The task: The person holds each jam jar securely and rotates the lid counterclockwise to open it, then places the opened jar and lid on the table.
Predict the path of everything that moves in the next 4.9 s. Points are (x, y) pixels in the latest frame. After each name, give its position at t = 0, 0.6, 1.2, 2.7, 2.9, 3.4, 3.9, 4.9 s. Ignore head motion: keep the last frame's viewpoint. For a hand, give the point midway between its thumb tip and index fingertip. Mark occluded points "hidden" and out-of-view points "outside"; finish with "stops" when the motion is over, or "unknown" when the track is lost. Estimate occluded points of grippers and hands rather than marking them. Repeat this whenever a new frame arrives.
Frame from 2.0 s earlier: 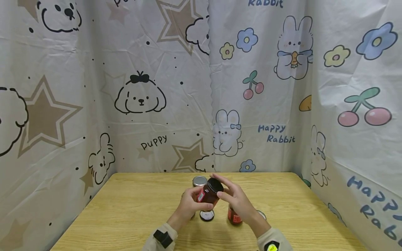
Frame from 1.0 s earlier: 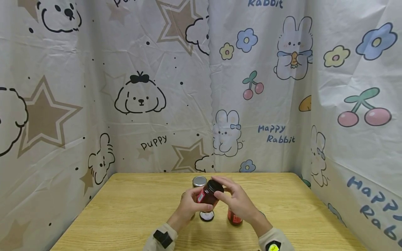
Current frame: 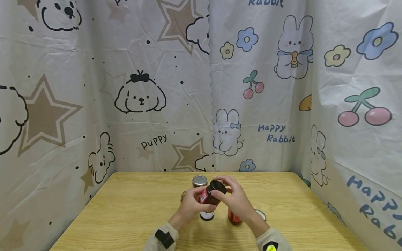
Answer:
black jar lid with white inside: (218, 186) (218, 187) (217, 187) (221, 188) (221, 190) (221, 186) (224, 181) (228, 180)
right hand: (213, 183) (213, 183) (215, 181) (216, 185) (217, 188) (219, 185) (222, 179) (230, 178)

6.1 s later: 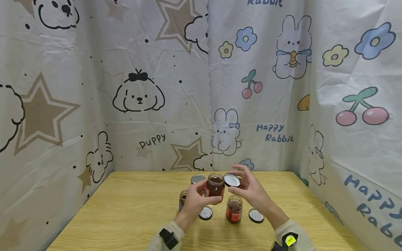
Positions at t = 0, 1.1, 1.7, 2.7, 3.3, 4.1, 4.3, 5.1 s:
red jam jar with red label: (215, 188) (226, 171) (229, 181) (230, 184) stops
black jar lid with white inside: (232, 181) (249, 169) (253, 186) (251, 190) stops
left hand: (218, 187) (229, 171) (231, 180) (231, 182) (229, 182) (228, 180) (227, 178) (221, 162)
right hand: (230, 175) (245, 166) (249, 183) (249, 186) (248, 186) (248, 184) (249, 182) (251, 168)

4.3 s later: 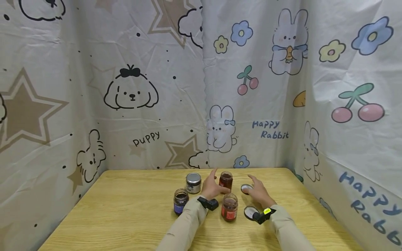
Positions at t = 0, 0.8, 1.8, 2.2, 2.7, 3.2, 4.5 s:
jam jar with white and blue label: (193, 185) (193, 185) (193, 185) (194, 185) (192, 186) (189, 181) (188, 160)
silver jar lid: (193, 178) (193, 178) (193, 178) (194, 177) (192, 178) (191, 173) (195, 153)
left hand: (223, 176) (216, 160) (190, 175) (193, 178) (193, 181) (190, 176) (192, 156)
right hand: (244, 180) (247, 165) (222, 164) (220, 164) (218, 166) (218, 166) (221, 160)

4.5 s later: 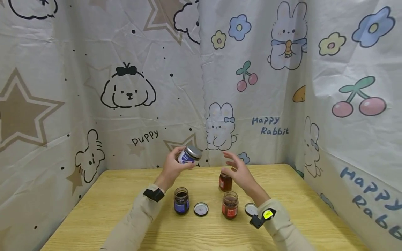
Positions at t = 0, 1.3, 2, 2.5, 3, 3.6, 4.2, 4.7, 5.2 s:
jam jar with white and blue label: (187, 158) (196, 175) stops
silver jar lid: (193, 152) (206, 171) stops
left hand: (191, 155) (203, 173) stops
right hand: (221, 158) (204, 168) (205, 167) (203, 168) (205, 163) (204, 166) (207, 172) (206, 165) (205, 169)

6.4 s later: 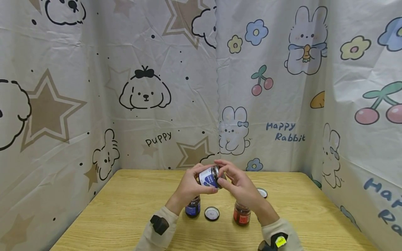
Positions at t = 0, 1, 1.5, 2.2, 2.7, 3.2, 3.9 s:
silver jar lid: (218, 174) (220, 173) (220, 174) (219, 174) (220, 174) (220, 173) (225, 166)
right hand: (218, 178) (216, 168) (216, 169) (217, 167) (216, 168) (218, 168) (223, 163)

